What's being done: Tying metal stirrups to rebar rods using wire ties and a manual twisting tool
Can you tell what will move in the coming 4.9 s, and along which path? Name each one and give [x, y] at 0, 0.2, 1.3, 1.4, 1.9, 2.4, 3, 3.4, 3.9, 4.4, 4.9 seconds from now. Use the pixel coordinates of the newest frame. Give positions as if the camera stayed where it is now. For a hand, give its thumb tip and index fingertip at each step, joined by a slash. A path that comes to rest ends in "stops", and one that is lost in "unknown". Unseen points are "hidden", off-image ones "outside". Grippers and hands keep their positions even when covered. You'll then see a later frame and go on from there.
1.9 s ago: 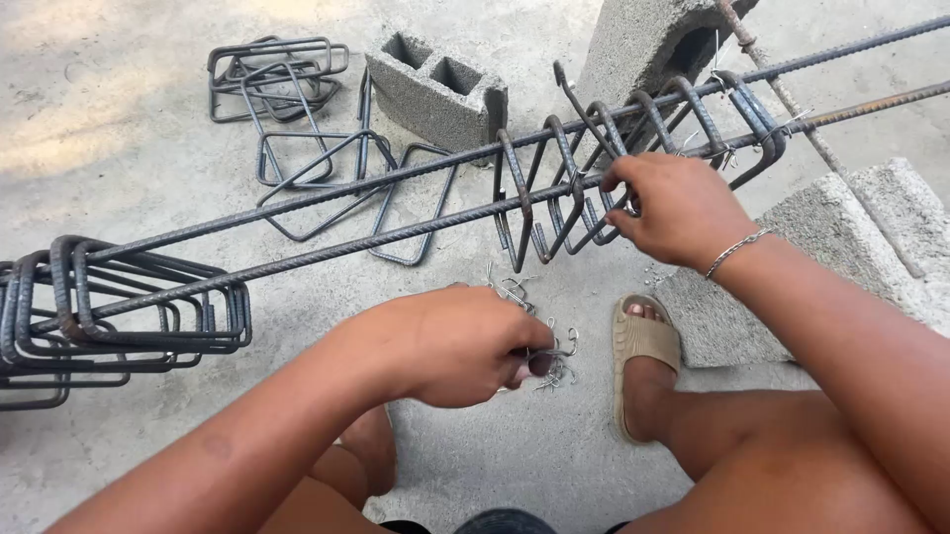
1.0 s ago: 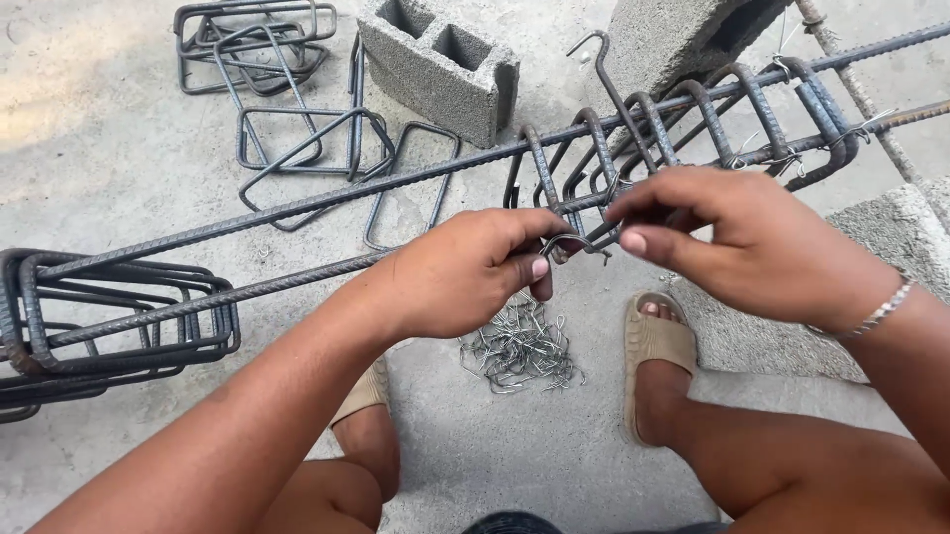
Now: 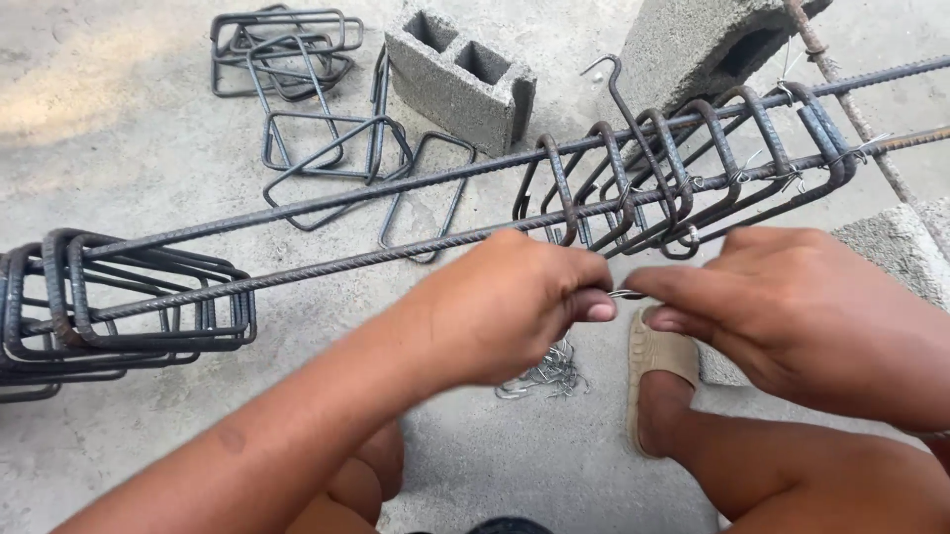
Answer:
thin twisted wire tie: [620, 294] [641, 262] [643, 304] [638, 301] [647, 344] [633, 286] [643, 302] [662, 323] [632, 323] [633, 318] [634, 314]
left hand: [615, 306]/[589, 323] [584, 279]/[609, 241] [630, 297]/[650, 343] [617, 296]/[631, 327] [634, 336]/[619, 394] [610, 294]/[602, 348] [632, 278]/[646, 347] [643, 323]/[631, 382] [642, 362]/[587, 363] [584, 436]/[572, 433] [611, 324]/[599, 309]
right hand: [666, 332]/[642, 285] [680, 300]/[662, 271] [705, 290]/[688, 274] [697, 280]/[694, 271] [700, 334]/[695, 308] [762, 289]/[733, 229] [689, 287]/[682, 263] [669, 280]/[670, 277] [658, 357]/[648, 320] [711, 477]/[679, 446] [668, 353]/[650, 335]

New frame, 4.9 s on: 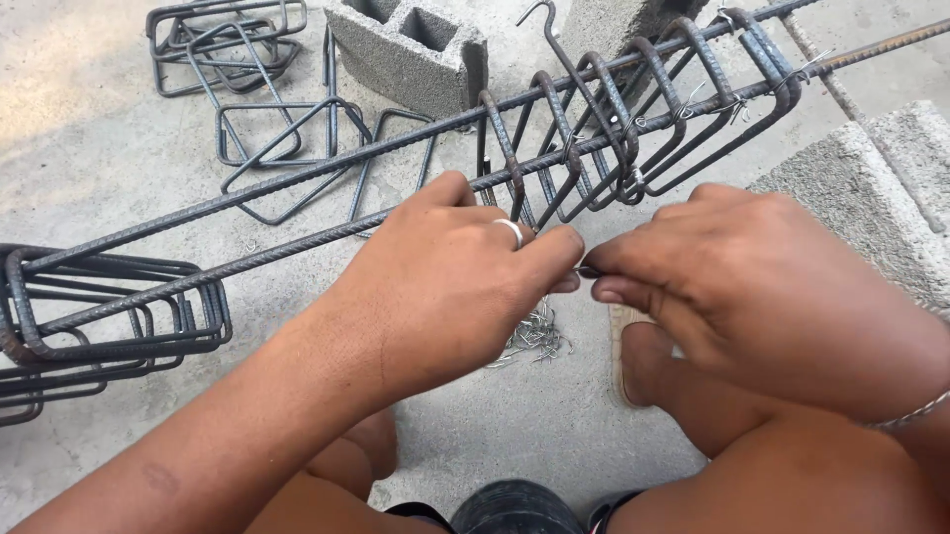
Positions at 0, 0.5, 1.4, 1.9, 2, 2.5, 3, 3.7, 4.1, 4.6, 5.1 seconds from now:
thin twisted wire tie: [582, 268] [589, 226] [595, 239] [596, 203] [595, 192] [595, 207] [592, 199] [606, 203] [589, 201] [465, 230] [498, 222]
left hand: [558, 281]/[546, 268] [573, 205]/[538, 220] [558, 235]/[554, 233] [529, 215]/[521, 263] [524, 204]/[522, 259] [576, 233]/[588, 270] [587, 216]/[593, 266] [560, 181]/[585, 173] [565, 272]/[584, 258] [466, 238]/[485, 234] [479, 231]/[488, 230]
right hand: [619, 304]/[601, 288] [618, 248]/[616, 252] [623, 260]/[606, 277] [686, 201]/[641, 145] [697, 208]/[654, 151] [663, 129]/[635, 134] [598, 164]/[582, 163] [629, 141]/[619, 137] [606, 164]/[602, 185] [628, 174]/[635, 144] [591, 182]/[624, 152]

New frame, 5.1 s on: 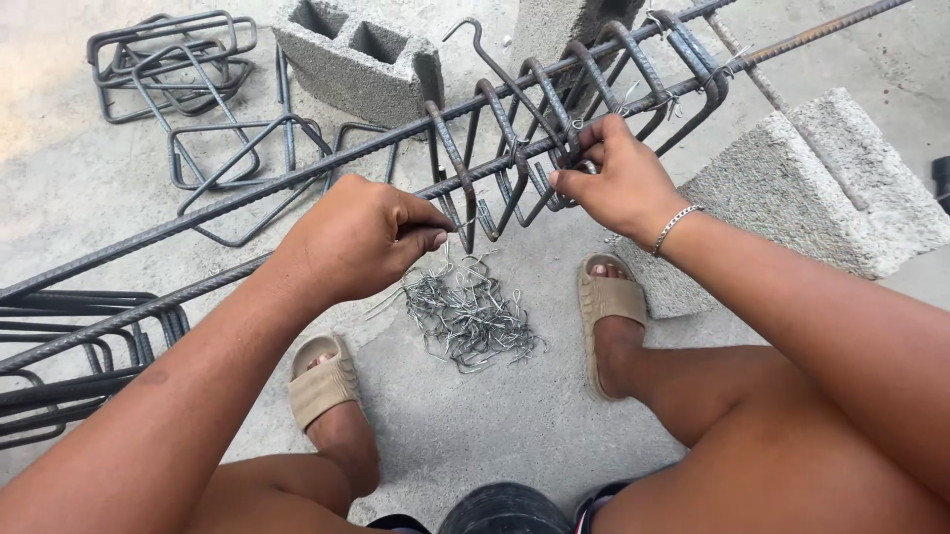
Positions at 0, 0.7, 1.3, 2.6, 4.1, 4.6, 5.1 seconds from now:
metal hook twisting tool with ring handle: [531, 108] [564, 97] [645, 38] [604, 106] [470, 284] [447, 291] [440, 292]
thin twisted wire tie: [457, 228] [448, 218] [456, 220] [472, 145] [483, 184] [490, 189] [492, 178]
left hand: [439, 239]/[449, 237] [429, 218]/[440, 205] [442, 219]/[444, 207] [441, 239]/[458, 237] [497, 140]/[482, 147] [513, 161]/[475, 151] [487, 118]/[476, 136]
right hand: [550, 184]/[579, 152] [606, 128]/[605, 131] [765, 2]/[738, 22] [683, 64]/[648, 88] [462, 438]/[507, 400] [468, 422]/[482, 411] [452, 430]/[470, 406]

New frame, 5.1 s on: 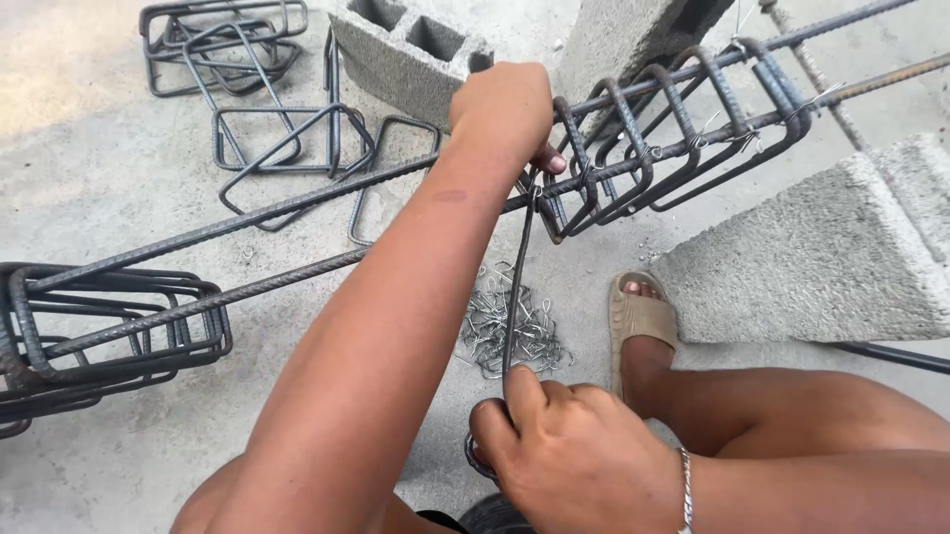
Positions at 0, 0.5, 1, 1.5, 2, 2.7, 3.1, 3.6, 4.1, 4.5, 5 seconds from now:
metal hook twisting tool with ring handle: [512, 311] [621, 222] [682, 166] [691, 155] [716, 124] [736, 113] [673, 76] [664, 125] [679, 129] [685, 130] [705, 137]
thin twisted wire tie: [533, 187] [533, 180] [549, 168] [535, 176] stops
rectangular steel stirrup: [497, 193] [479, 206] [526, 163] [523, 184] [525, 183] [511, 184] stops
rectangular steel stirrup: [119, 323] [119, 323] [119, 323] [119, 323] [119, 323] [119, 323] [119, 323] [130, 294] [168, 305] [281, 239] [463, 207]
left hand: [540, 127]/[527, 145] [520, 126]/[524, 99] [560, 228]/[509, 92] [544, 214]/[513, 100] [547, 221]/[518, 106] [492, 210]/[496, 101] [89, 165]/[68, 112] [63, 279]/[17, 241] [73, 284]/[61, 254] [207, 215]/[225, 151] [412, 160]/[431, 119]
right hand: [491, 444]/[511, 422] [602, 253]/[624, 294] [713, 170]/[711, 224] [727, 182]/[720, 236] [757, 164]/[757, 204] [802, 155]/[779, 165] [779, 105]/[751, 112] [738, 157]/[720, 157] [724, 182]/[720, 162] [716, 183]/[713, 163] [731, 190]/[730, 169]

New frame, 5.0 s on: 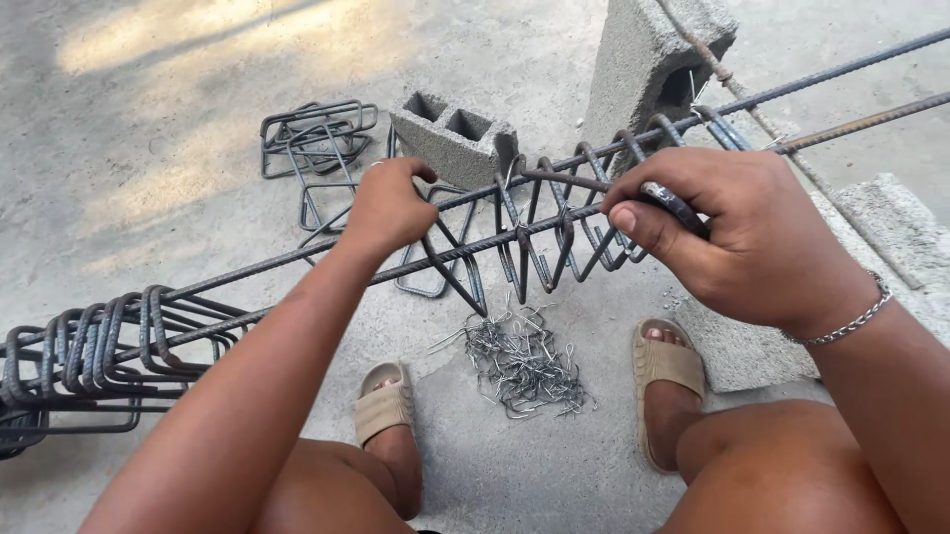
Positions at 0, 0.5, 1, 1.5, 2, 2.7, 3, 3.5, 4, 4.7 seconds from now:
metal hook twisting tool with ring handle: [591, 184] [587, 187] [573, 199] [588, 195] [577, 196] [585, 194] [580, 194] [593, 191] [607, 187] [654, 145]
rectangular steel stirrup: [450, 252] [461, 256] [470, 255] [459, 247] [464, 246] [469, 244] [469, 242] [471, 243] [471, 243] [456, 238]
left hand: [411, 215]/[430, 183] [439, 212]/[453, 181] [452, 215]/[466, 185] [488, 281]/[442, 169] [479, 281]/[444, 177] [486, 279]/[449, 175] [487, 278]/[450, 174] [486, 277]/[450, 174] [484, 277]/[452, 175] [512, 357]/[529, 340]
right hand: [617, 224]/[617, 208] [620, 232]/[621, 216] [620, 234]/[618, 229] [639, 235]/[634, 227] [626, 233]/[623, 225] [638, 236]/[632, 227] [632, 233]/[629, 226] [651, 228]/[647, 223] [662, 226]/[659, 218] [730, 180]/[726, 176]

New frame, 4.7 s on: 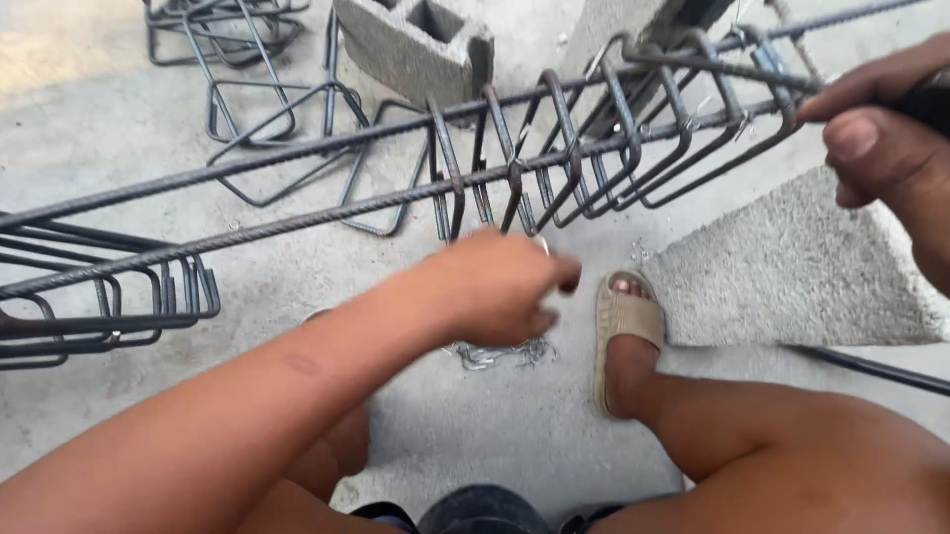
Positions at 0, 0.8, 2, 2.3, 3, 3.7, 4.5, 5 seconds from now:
metal hook twisting tool with ring handle: [735, 70] [736, 89] [736, 93] [732, 89] [724, 96] [728, 102] [723, 104] [718, 106]
thin twisted wire tie: hidden hidden [460, 284] [451, 289] [452, 327] [463, 313] stops
left hand: [531, 313]/[547, 294] [464, 322]/[460, 285] [471, 288]/[466, 274] [461, 301]/[459, 284] [443, 329]/[446, 329] [462, 319]/[466, 317] [464, 306]/[472, 305] [459, 310]/[471, 311]
right hand: [829, 122]/[813, 116] [800, 142]/[799, 129] [771, 155]/[778, 127] [770, 152]/[777, 123] [762, 153]/[765, 124] [759, 158]/[761, 125] [752, 150]/[748, 127] [743, 150]/[744, 127]

